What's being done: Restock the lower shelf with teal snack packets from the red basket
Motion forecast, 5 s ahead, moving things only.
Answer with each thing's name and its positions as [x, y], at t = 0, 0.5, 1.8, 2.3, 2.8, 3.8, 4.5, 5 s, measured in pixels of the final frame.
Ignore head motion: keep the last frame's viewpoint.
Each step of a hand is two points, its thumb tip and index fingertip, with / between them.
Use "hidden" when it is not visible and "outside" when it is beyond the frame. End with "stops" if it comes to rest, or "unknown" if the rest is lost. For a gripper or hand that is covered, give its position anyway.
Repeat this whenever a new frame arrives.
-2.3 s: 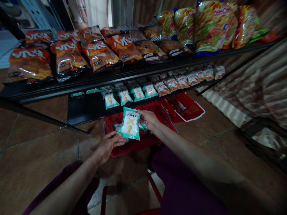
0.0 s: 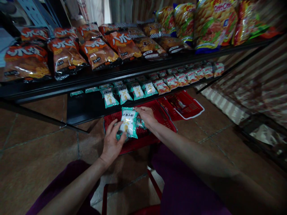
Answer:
teal and white snack packet: [128, 123] [124, 127] [126, 133] [119, 129] [117, 127] [115, 127] [116, 121] [116, 119]
left hand: [125, 133]/[122, 123] [133, 132]/[120, 118] [118, 123]/[121, 122] [108, 121]/[112, 121] [105, 120]/[109, 120] [103, 123]/[107, 122] [114, 126]/[113, 122] [118, 131]/[112, 118]
right hand: [134, 108]/[135, 112] [125, 115]/[123, 115] [125, 116]/[129, 120] [122, 119]/[120, 124] [123, 125]/[120, 125] [122, 134]/[119, 123] [123, 129]/[122, 119] [123, 129]/[121, 121]

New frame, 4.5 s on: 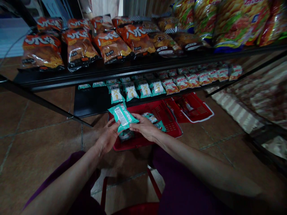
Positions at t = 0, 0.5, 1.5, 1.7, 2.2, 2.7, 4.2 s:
teal and white snack packet: [122, 117] [123, 115] [121, 113] [124, 110] [122, 118] [116, 126] [124, 129]
left hand: [121, 122]/[120, 118] [124, 127]/[119, 114] [127, 130]/[121, 116] [126, 130]/[123, 117] [111, 116]/[115, 115] [107, 115]/[113, 115] [121, 133]/[119, 129]
right hand: [129, 125]/[129, 115] [129, 126]/[128, 117] [126, 119]/[125, 111] [126, 120]/[125, 114] [127, 123]/[124, 120] [121, 132]/[119, 127] [127, 116]/[127, 115]

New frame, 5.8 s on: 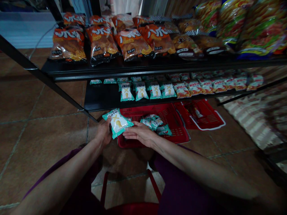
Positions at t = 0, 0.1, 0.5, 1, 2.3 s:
teal and white snack packet: [118, 122] [118, 122] [117, 122] [118, 116] [109, 86]
left hand: [111, 116]/[113, 117] [111, 117]/[114, 117] [112, 115]/[115, 114] [120, 118]/[117, 114] [109, 88]/[105, 84]
right hand: [125, 129]/[128, 125] [125, 129]/[128, 125] [124, 124]/[125, 122] [124, 120]/[124, 116] [110, 92]/[115, 86]

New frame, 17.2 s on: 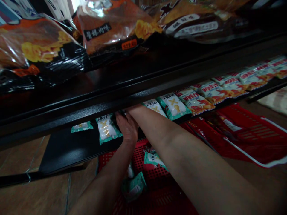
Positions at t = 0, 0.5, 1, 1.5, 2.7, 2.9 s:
teal and white snack packet: [155, 109] [155, 109] [163, 113] [157, 113] stops

